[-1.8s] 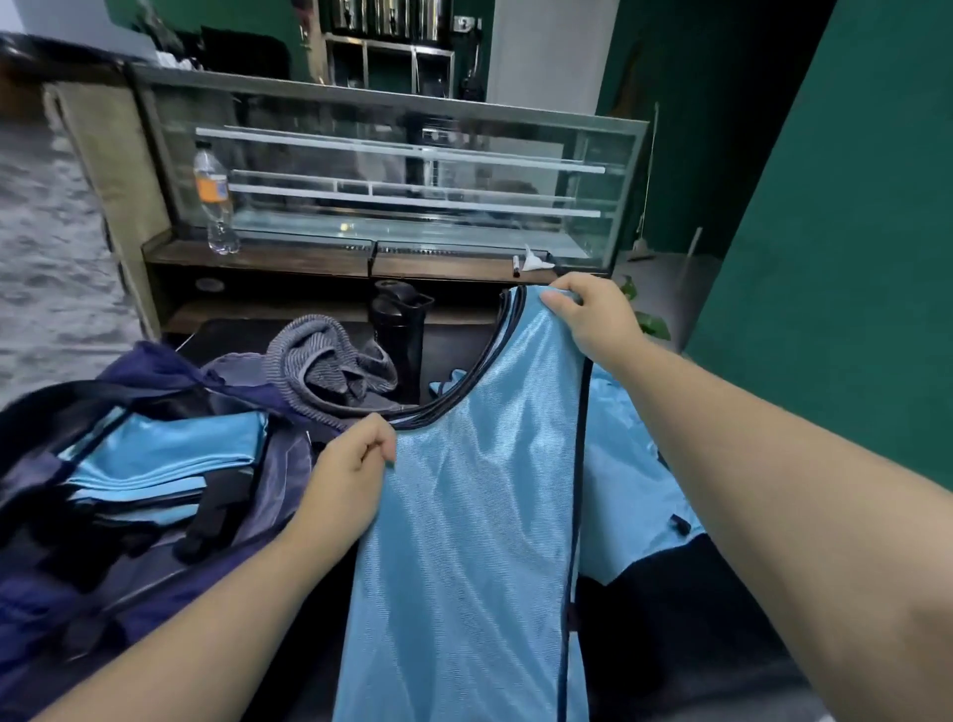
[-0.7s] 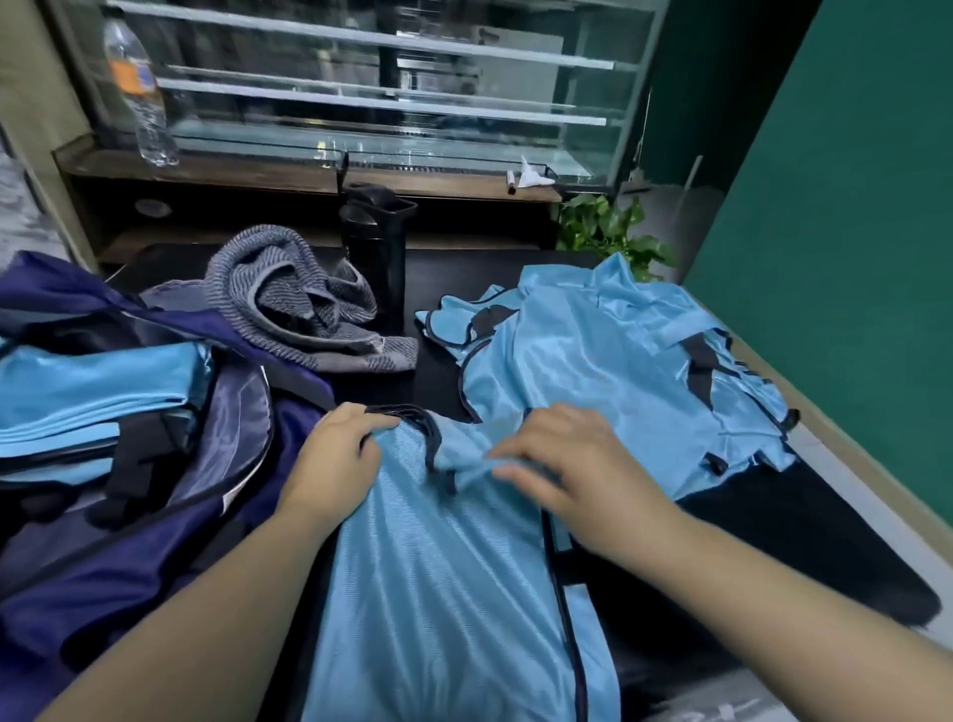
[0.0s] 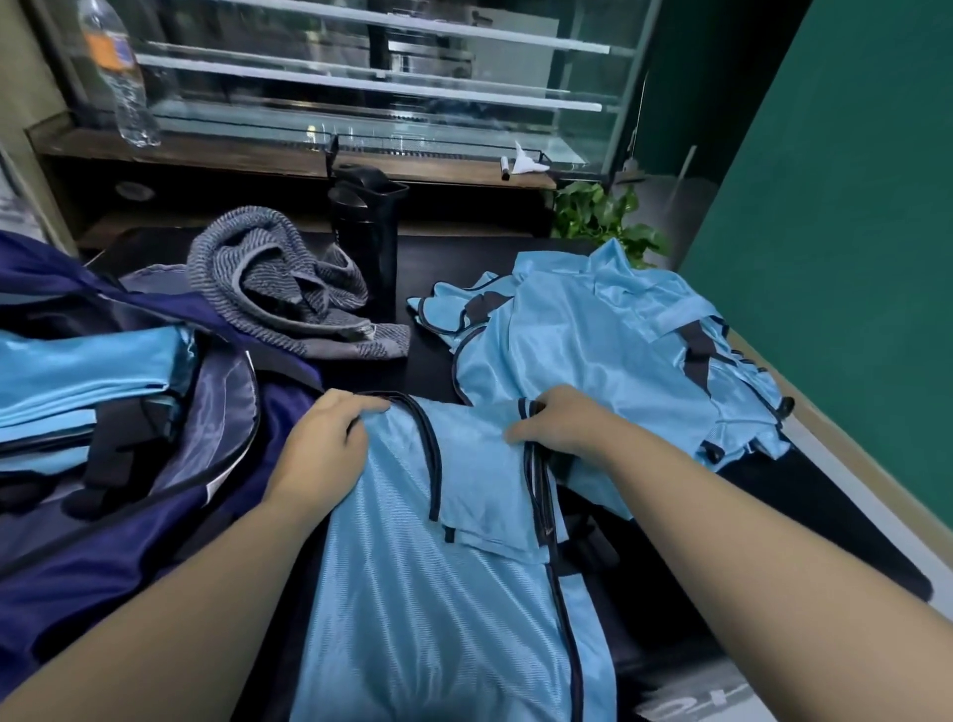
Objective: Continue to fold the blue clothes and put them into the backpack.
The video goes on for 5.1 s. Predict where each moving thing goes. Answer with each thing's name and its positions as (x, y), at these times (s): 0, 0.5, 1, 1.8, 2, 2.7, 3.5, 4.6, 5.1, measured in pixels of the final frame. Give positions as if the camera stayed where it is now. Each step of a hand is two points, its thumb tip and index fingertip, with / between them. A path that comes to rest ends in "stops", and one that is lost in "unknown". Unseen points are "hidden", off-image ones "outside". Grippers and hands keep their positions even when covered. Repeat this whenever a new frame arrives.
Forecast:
light blue sports bib with black trim: (444, 566) (444, 578) (442, 553) (434, 606) (445, 620) (457, 613) (430, 585) (422, 568) (449, 555)
left hand: (355, 418)/(386, 400) (390, 424)/(354, 425) (366, 389)/(376, 392) (322, 569)/(343, 536) (461, 598)/(464, 510) (484, 532)/(494, 477) (350, 427)/(363, 424) (378, 415)/(360, 412) (320, 441)/(336, 439)
right hand: (504, 436)/(529, 431) (517, 472)/(545, 471) (521, 420)/(529, 421) (543, 514)/(518, 470) (548, 498)/(563, 445) (566, 416)/(577, 407) (507, 442)/(505, 424) (519, 460)/(532, 434) (569, 469)/(571, 435)

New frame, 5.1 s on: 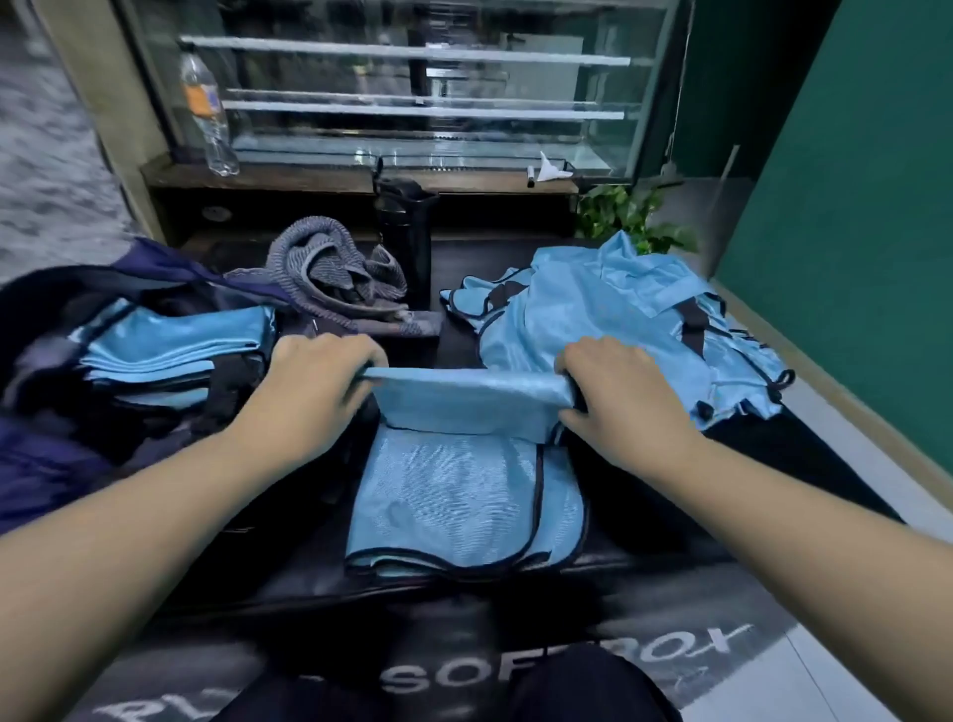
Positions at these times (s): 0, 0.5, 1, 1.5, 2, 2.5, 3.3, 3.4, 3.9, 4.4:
light blue sports bib with black trim: (465, 469) (463, 503) (421, 527) (416, 559) (406, 545) (411, 533) (413, 517) (411, 518) (395, 578) (224, 659)
left hand: (368, 382)/(380, 378) (397, 608)/(398, 554) (413, 632)/(392, 632) (310, 596)/(372, 573) (345, 606)/(363, 547) (342, 533)/(369, 526) (363, 492)/(321, 536) (362, 501)/(310, 538) (348, 529)/(305, 548) (278, 531)/(226, 512)
right hand: (562, 409)/(562, 379) (530, 640)/(527, 567) (527, 572)/(502, 553) (545, 617)/(461, 573) (496, 576)/(455, 552) (495, 507)/(478, 528) (484, 464)/(506, 498) (481, 468)/(500, 496) (450, 512)/(465, 440) (260, 543)/(283, 505)

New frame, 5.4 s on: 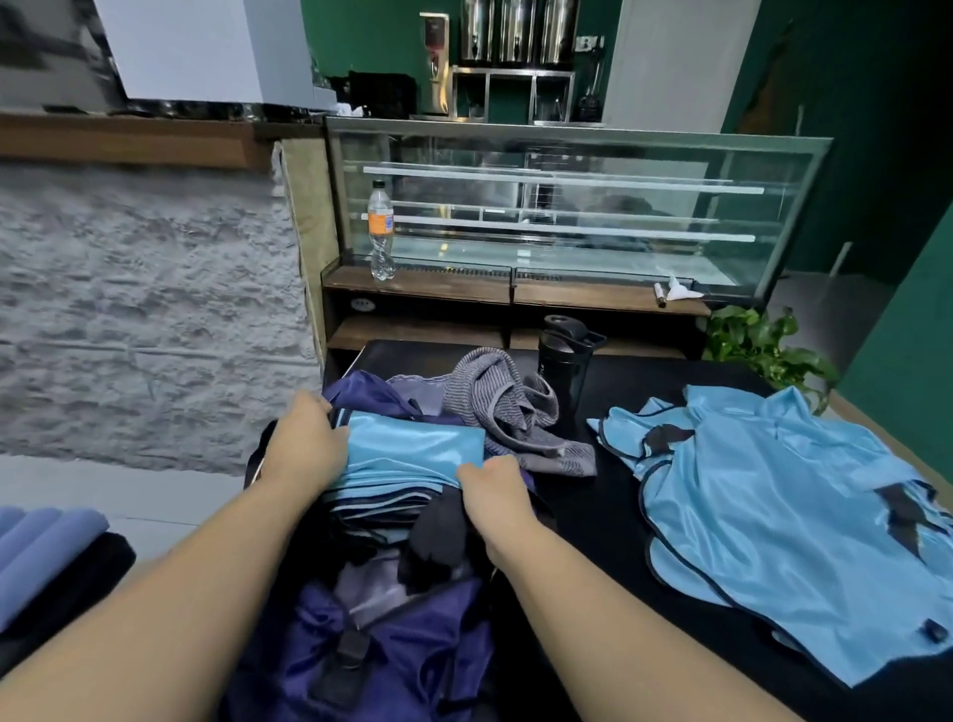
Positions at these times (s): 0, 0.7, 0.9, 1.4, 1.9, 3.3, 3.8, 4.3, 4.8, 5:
light blue sports bib with black trim: (405, 454) (402, 472) (400, 471) (389, 470) stops
light blue sports bib with black trim: (789, 521) (789, 521) (789, 521) (789, 521) (788, 510) (812, 562) (791, 713) (763, 679) (789, 656) (784, 646)
left hand: (341, 427)/(324, 416) (402, 486)/(408, 457) (400, 488)/(411, 464) (572, 550)/(543, 484) (611, 628)/(584, 563) (667, 679)/(658, 628) (675, 675)/(669, 684) (643, 665)/(655, 619) outside/(656, 636) (710, 697)/(687, 659)
right hand: (463, 468)/(468, 474) (408, 508)/(423, 468) (409, 516)/(428, 472) (593, 565)/(586, 505) (768, 628)/(831, 569) (748, 664)/(705, 638) (702, 717)/(700, 672) (878, 681)/(850, 680) (864, 696)/outside outside/(866, 683)

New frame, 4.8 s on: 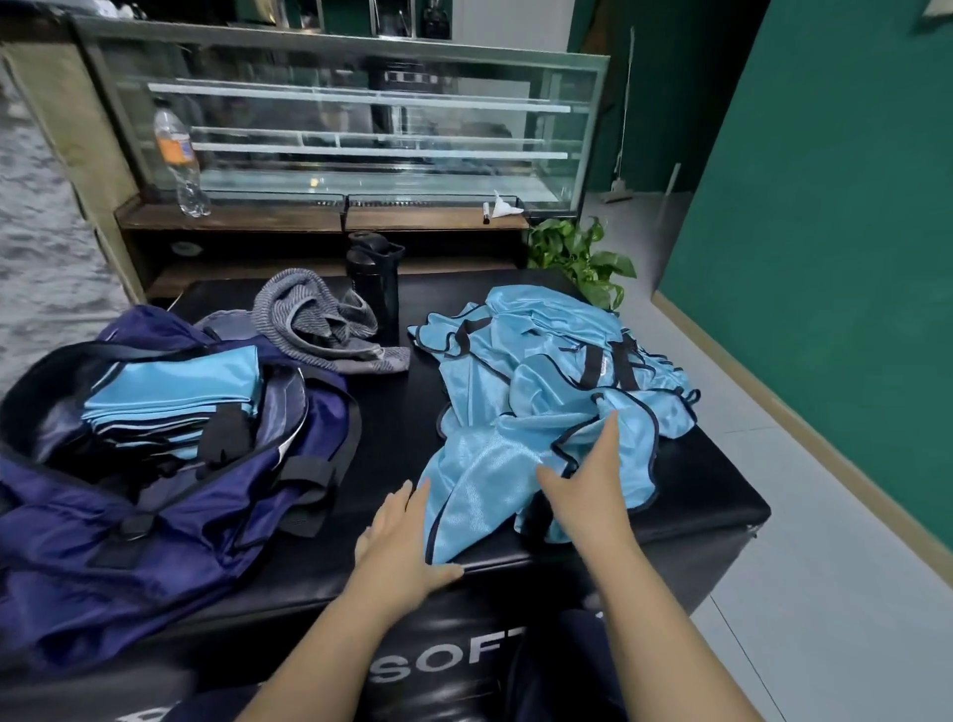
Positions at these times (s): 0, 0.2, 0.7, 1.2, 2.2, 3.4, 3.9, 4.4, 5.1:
light blue sports bib with black trim: (521, 462) (522, 457) (494, 474) (452, 482) (450, 523) (417, 517) (442, 544) (437, 544) (444, 517)
left hand: (464, 560)/(421, 468) (456, 497)/(449, 480) (421, 437)/(421, 454) (349, 391)/(303, 360) (386, 420)/(368, 456) (363, 351)/(384, 367) (472, 507)/(461, 488) (421, 401)/(456, 422) (416, 382)/(448, 387)
right hand: (536, 463)/(607, 408) (513, 491)/(546, 458) (502, 506)/(497, 485) (524, 442)/(538, 418) (464, 467)/(469, 477) (493, 425)/(491, 456) (496, 384)/(504, 374) (467, 384)/(440, 428) (482, 392)/(495, 434)

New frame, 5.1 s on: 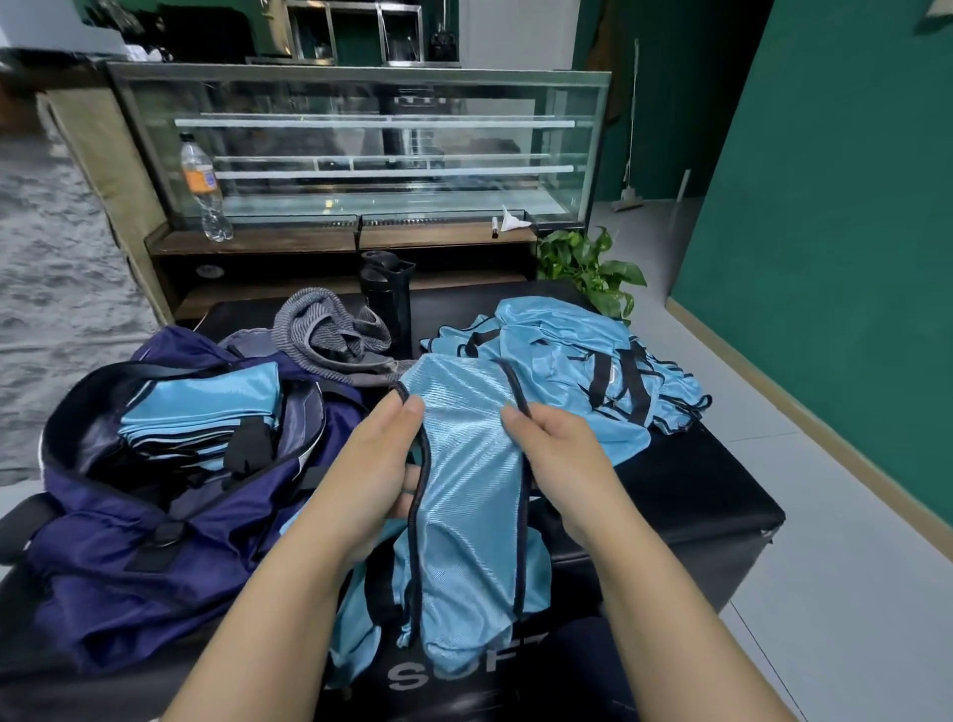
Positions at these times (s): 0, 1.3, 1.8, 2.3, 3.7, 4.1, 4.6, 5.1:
light blue sports bib with black trim: (454, 521) (429, 547) (426, 546) (424, 554) (435, 564) (432, 577) outside outside
left hand: (424, 392)/(455, 397) (409, 460)/(408, 409) (406, 440)/(411, 390) (394, 433)/(402, 446) (410, 427)/(411, 429) (338, 483)/(366, 469) (333, 475)/(332, 510) (427, 578)/(492, 549)
right hand: (487, 401)/(502, 441) (480, 424)/(461, 399) (469, 419)/(464, 390) (467, 430)/(475, 434) (435, 436)/(438, 435) (526, 413)/(507, 406) (497, 479)/(522, 477) (398, 611)/(457, 661)

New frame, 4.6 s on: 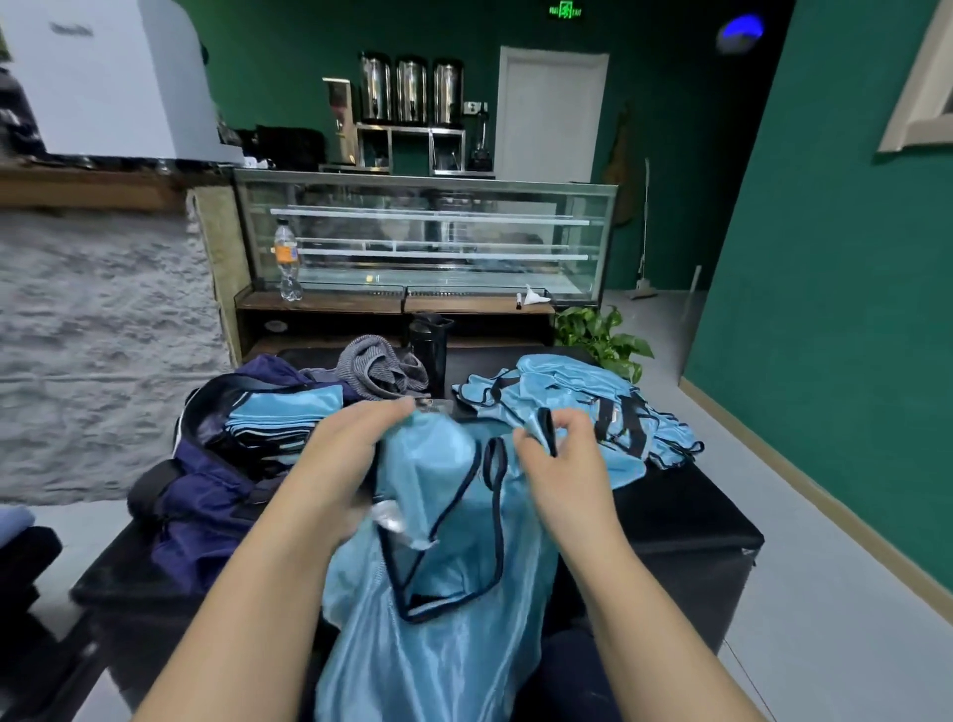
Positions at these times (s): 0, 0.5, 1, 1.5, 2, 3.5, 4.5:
light blue sports bib with black trim: (444, 566) (465, 588) (491, 540) (475, 502) (483, 509) (456, 516) (471, 463)
left hand: (420, 403)/(419, 422) (476, 448)/(515, 404) (466, 438)/(481, 424) (432, 402)/(442, 384) (453, 399)/(424, 421) (473, 441)/(442, 447) (474, 377)/(465, 390)
right hand: (517, 425)/(533, 425) (462, 455)/(493, 480) (515, 401)/(504, 404) (486, 406)/(495, 378) (501, 407)/(519, 413) (465, 441)/(442, 440) (510, 352)/(495, 363)

